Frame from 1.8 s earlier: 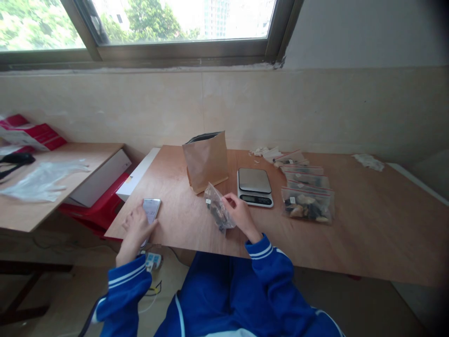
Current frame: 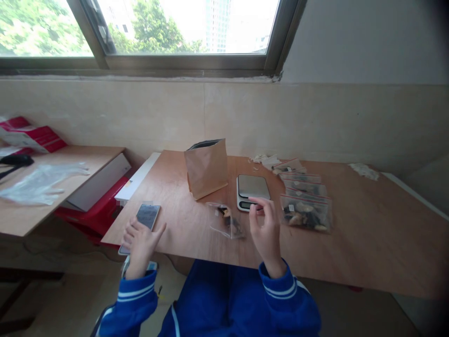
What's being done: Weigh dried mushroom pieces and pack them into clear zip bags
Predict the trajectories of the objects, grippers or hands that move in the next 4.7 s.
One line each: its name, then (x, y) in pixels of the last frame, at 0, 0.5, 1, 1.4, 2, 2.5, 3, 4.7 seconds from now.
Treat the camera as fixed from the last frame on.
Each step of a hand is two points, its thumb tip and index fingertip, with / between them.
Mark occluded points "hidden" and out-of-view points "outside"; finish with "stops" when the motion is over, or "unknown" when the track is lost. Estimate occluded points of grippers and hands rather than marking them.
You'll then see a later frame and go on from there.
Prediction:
smartphone: (142, 226) (148, 238) (157, 259) (162, 278) (189, 266) (203, 268) (204, 270) (179, 235)
right hand: (250, 208)/(246, 202) (174, 251)/(171, 245) (187, 233)/(175, 229) (199, 272)/(191, 233) (212, 251)/(204, 230) (227, 244)/(209, 237) (221, 255)/(211, 236) (194, 234)/(190, 217)

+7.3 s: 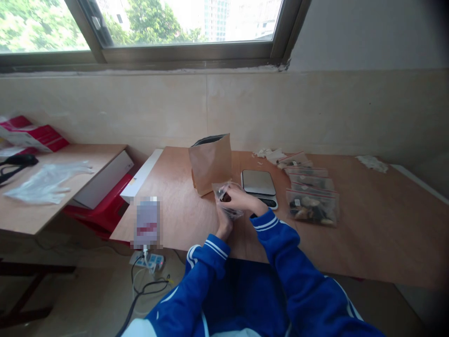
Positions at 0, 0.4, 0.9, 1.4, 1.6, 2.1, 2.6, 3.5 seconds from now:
dark dried mushroom pieces: hidden hidden hidden (230, 182) (239, 173) (218, 126) (217, 120) hidden
right hand: (220, 202)/(218, 194) (221, 197)/(219, 189) (220, 198)/(217, 190) (228, 185)/(226, 178) (234, 176)/(234, 170) (215, 131)/(213, 121) (212, 125)/(211, 116) (204, 142)/(210, 149)

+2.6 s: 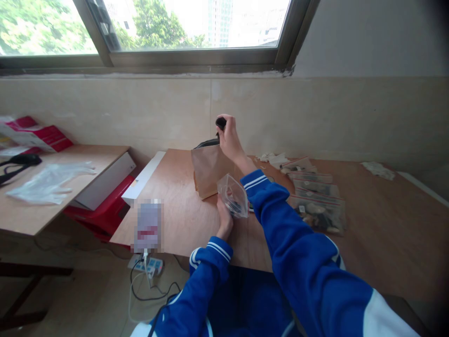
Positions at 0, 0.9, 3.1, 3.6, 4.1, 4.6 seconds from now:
brown dried mushroom pieces: hidden hidden hidden hidden (233, 187) (237, 139)
right hand: (216, 129)/(215, 119) (207, 145)/(213, 153) unknown

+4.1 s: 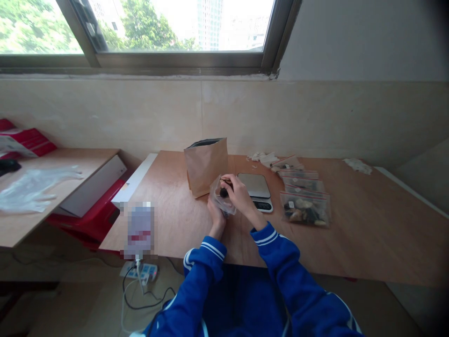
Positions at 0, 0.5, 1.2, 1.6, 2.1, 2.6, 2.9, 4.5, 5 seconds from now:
brown dried mushroom pieces: (225, 186) (228, 138) (204, 137) (209, 143) hidden hidden hidden hidden hidden
left hand: (216, 194)/(218, 190) (213, 195)/(218, 190) (211, 192)/(224, 195) (212, 193)/(224, 193) (211, 194)/(225, 194) (210, 194)/(225, 195) (209, 195)/(227, 196) (214, 193)/(219, 190) (210, 193)/(216, 188)
right hand: (223, 182)/(221, 179) (224, 134)/(223, 132) (202, 134)/(200, 134) (203, 144)/(201, 144) (192, 153)/(207, 160) (203, 162)/(208, 164) (206, 165)/(204, 163) (229, 217)/(223, 214) (226, 215)/(219, 209)

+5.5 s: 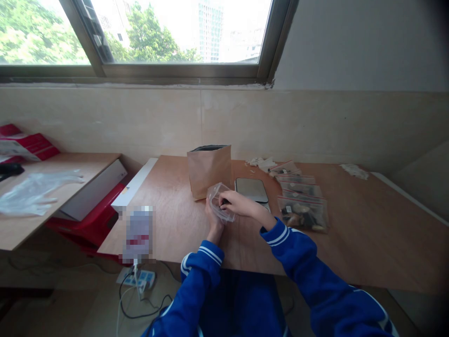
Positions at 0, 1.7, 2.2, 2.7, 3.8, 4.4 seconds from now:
clear zip bag: (220, 203) (219, 205) (219, 205) (234, 221) (242, 211) (240, 225)
left hand: (208, 198)/(217, 196) (209, 197)/(217, 200) (210, 196)/(217, 199) (223, 200)/(226, 203) (231, 218)/(228, 220) (229, 231)/(223, 230)
right hand: (223, 207)/(220, 208) (204, 158)/(213, 159) (211, 156)/(207, 154) (235, 202)/(232, 200) unknown

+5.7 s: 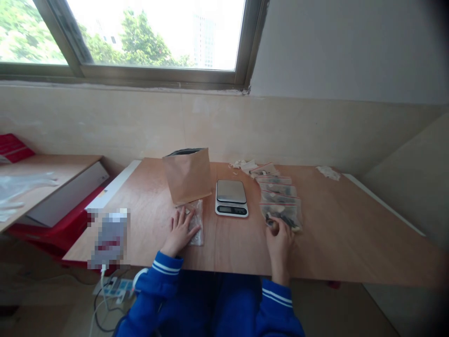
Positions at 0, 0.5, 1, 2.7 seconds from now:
clear zip bag of dried mushrooms: (282, 216) (240, 228) (212, 223) (218, 225)
left hand: (197, 226)/(193, 211) (219, 230)/(219, 214) (212, 220)/(209, 224) (219, 219)/(217, 230)
right hand: (271, 228)/(271, 219) (261, 215)/(255, 213) (218, 221)/(222, 215) (221, 222)/(218, 221)

